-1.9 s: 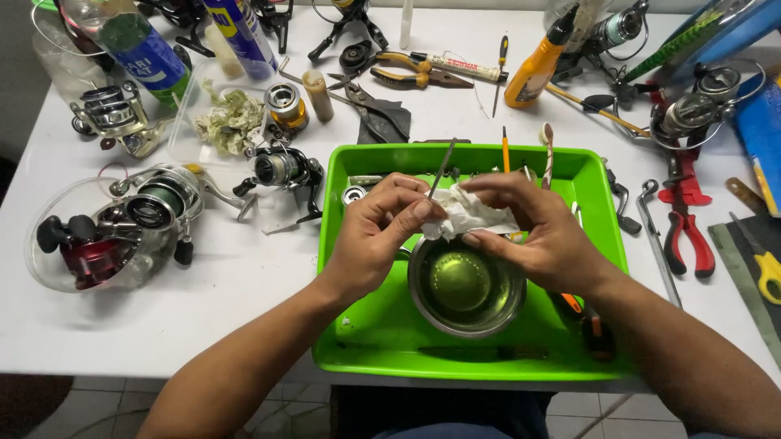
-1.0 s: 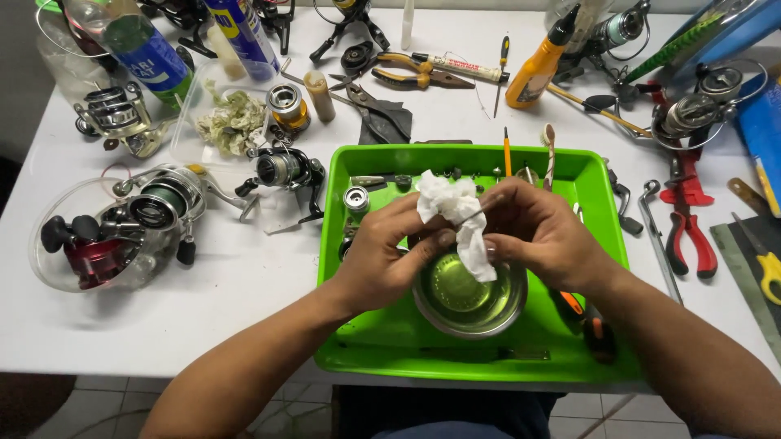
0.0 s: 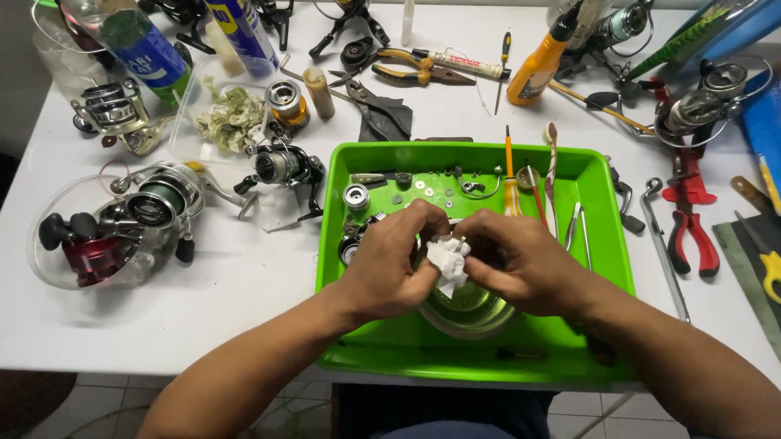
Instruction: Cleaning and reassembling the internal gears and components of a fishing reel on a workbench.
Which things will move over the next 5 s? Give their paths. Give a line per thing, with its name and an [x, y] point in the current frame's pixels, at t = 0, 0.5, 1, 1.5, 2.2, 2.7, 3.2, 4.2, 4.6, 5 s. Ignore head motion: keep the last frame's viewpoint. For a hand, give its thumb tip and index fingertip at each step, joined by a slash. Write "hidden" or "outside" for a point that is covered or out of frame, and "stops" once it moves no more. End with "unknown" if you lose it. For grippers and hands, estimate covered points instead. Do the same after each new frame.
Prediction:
thin metal reel shaft: hidden hidden hidden hidden hidden hidden [424, 224] [406, 221] [405, 222] [398, 219]
crumpled white tissue: [448, 260] [458, 250] [459, 245] [460, 244] [455, 248] [449, 253] [463, 247] [529, 336] stops
silver and black spinning reel: [692, 112] [692, 112] [692, 112] [692, 112] [692, 112] [692, 112] [692, 112] [687, 118] [687, 116] [728, 96]
left hand: [433, 253]/[445, 231] [458, 257]/[445, 244] [452, 254]/[441, 236] [447, 248]/[451, 223] [447, 228]/[450, 222] [434, 219]/[416, 233] [414, 209]/[402, 221] [384, 201]/[369, 208] [383, 200]/[369, 206] [376, 197]/[364, 203]
right hand: [460, 262]/[451, 239] [466, 246]/[462, 231] [472, 243]/[462, 226] [469, 241]/[464, 227] [466, 241]/[456, 234] [460, 245]/[457, 239] [477, 238]/[474, 236] [674, 134]/[677, 85] [679, 133]/[687, 87] [726, 115]/[740, 66]

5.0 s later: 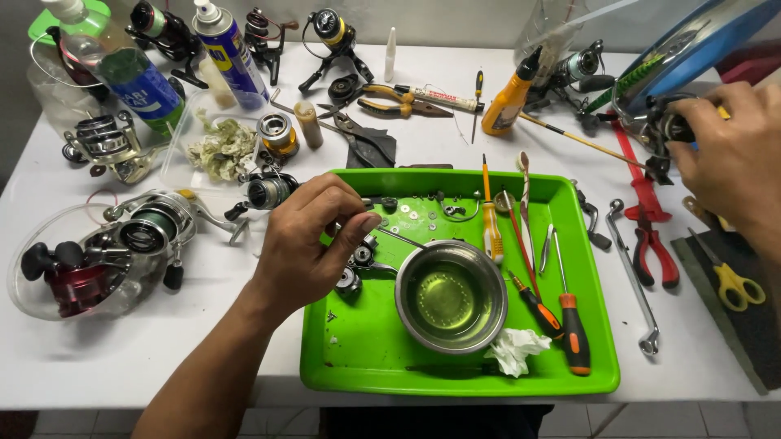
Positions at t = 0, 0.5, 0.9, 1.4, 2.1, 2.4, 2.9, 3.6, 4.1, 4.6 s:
silver and black spinning reel: [672, 127] [689, 10] [582, 17] [442, 28] [433, 45] [443, 39] stops
dark spinning reel with silver spool: [666, 113] [666, 113] [666, 113] [666, 113] [666, 113] [666, 113] [665, 109] [658, 107] [578, 114] [571, 119]
right hand: [675, 142]/[682, 102] outside/[710, 21] unknown

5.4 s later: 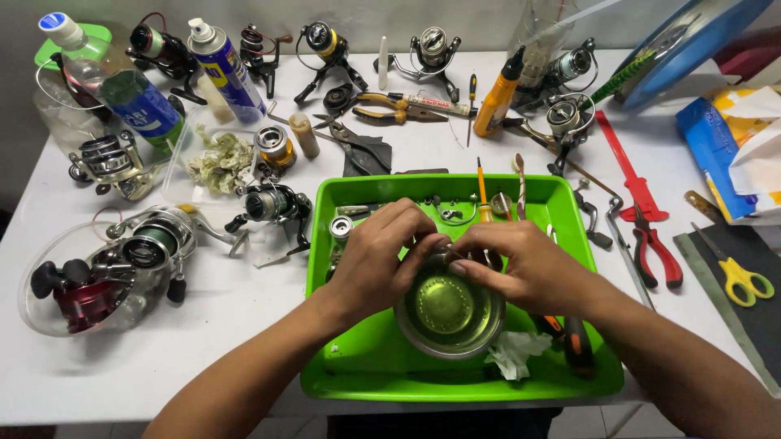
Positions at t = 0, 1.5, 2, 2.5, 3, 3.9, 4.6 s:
thin metal reel shaft: [443, 248] [444, 248] [445, 244] [435, 234] [444, 253] [439, 244] [456, 206]
left hand: [443, 234]/[430, 240] [439, 247]/[438, 247] [434, 243]/[433, 248] [413, 223]/[411, 234] [442, 255]/[433, 266] [420, 233]/[420, 247] [377, 216]/[375, 222]
right hand: [456, 265]/[447, 257] [455, 258]/[445, 253] [458, 255]/[451, 250] [469, 239]/[466, 240] [455, 266]/[452, 263] [470, 253]/[468, 251] [489, 219]/[488, 216]

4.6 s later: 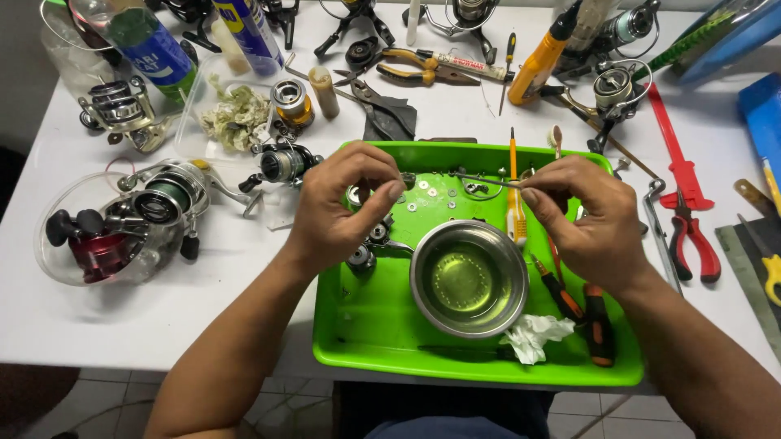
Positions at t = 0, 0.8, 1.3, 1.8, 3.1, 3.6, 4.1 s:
thin metal reel shaft: [486, 179] [573, 189] [599, 193] [567, 199] [364, 315] stops
dark reel gear housing with foot: [376, 233] [376, 233] [376, 233] [376, 233] [367, 232] [352, 211] [409, 203]
left hand: [400, 185]/[397, 192] [388, 211]/[368, 211] [388, 209]/[371, 206] [380, 205]/[362, 204] [356, 189]/[344, 192] [343, 162]/[345, 164] [428, 218]/[426, 200]
right hand: [520, 196]/[519, 193] [584, 197]/[599, 192] [606, 200]/[628, 203] [587, 209]/[597, 207] [391, 230]/[400, 235] [382, 214]/[397, 214] [427, 212]/[455, 223]

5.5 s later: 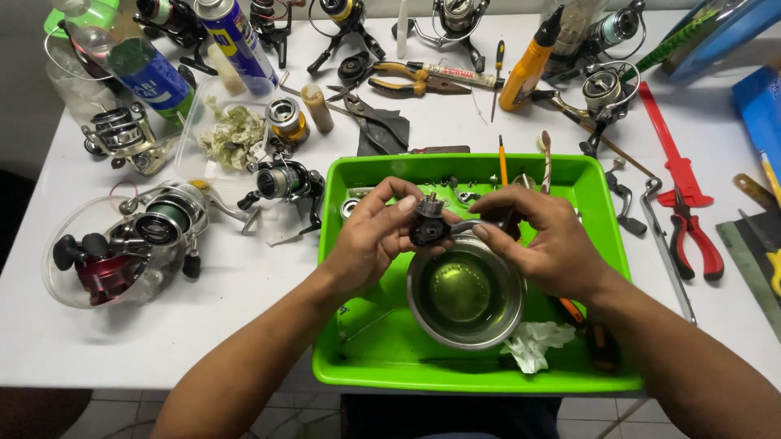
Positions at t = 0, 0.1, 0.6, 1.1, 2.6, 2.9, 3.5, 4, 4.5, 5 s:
dark reel gear housing with foot: [430, 226] [433, 227] [438, 228] [445, 228] [450, 229] [452, 232] [450, 231] [449, 231] [429, 212] [406, 191]
left hand: [415, 204]/[421, 198] [414, 204]/[422, 202] [421, 225]/[419, 209] [440, 243]/[430, 215] [441, 233]/[445, 217] [443, 230]/[446, 217] [444, 230]/[447, 219] [440, 228]/[446, 218] [414, 209]/[426, 196] [385, 199]/[394, 178]
right hand: [478, 229]/[470, 204] [481, 224]/[474, 191] [490, 218]/[498, 197] [463, 242]/[458, 230] [462, 238]/[462, 239] [462, 236]/[464, 240] [463, 237]/[461, 238] [461, 241]/[463, 239] [488, 203]/[496, 213] [577, 205]/[576, 178]

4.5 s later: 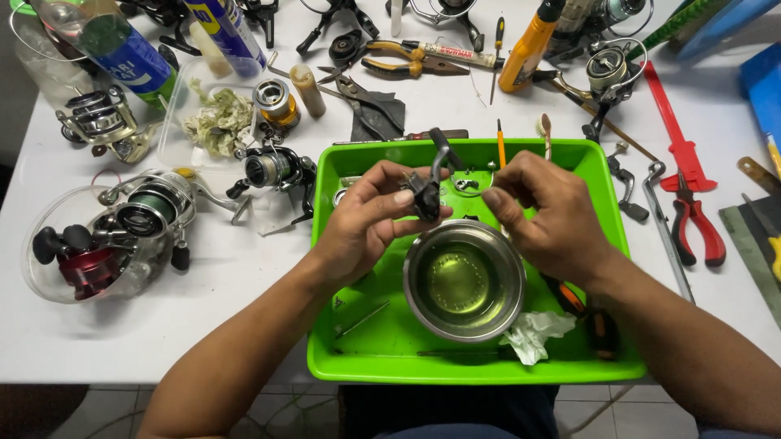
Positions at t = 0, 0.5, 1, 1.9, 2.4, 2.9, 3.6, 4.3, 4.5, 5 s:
dark reel gear housing with foot: [426, 198] [401, 177] [401, 184] [406, 199] [416, 204] [421, 204] [432, 216] [424, 199] [412, 190] [400, 185]
metal tweezers: [570, 215] [570, 215] [569, 225] [443, 215] [458, 218] [463, 216] [477, 217] [471, 209] [472, 206] [484, 202]
small metal reel part: hidden hidden hidden hidden hidden hidden hidden [436, 221] [443, 218] [471, 211]
left hand: [411, 195]/[423, 181] [380, 185]/[389, 162] [377, 189]/[391, 166] [387, 216]/[398, 184] [402, 221]/[410, 189] [412, 221]/[413, 191] [429, 237]/[432, 203] [424, 216]/[427, 182] [407, 199]/[413, 171] [379, 187]/[394, 161]
right hand: [488, 188]/[496, 198] [580, 189]/[580, 160] [591, 234]/[569, 225] [466, 234]/[466, 205] [464, 232]/[464, 205] [464, 228]/[464, 207] [469, 228]/[463, 215] [472, 222]/[464, 209] [477, 216]/[470, 205] [499, 206]/[486, 194]

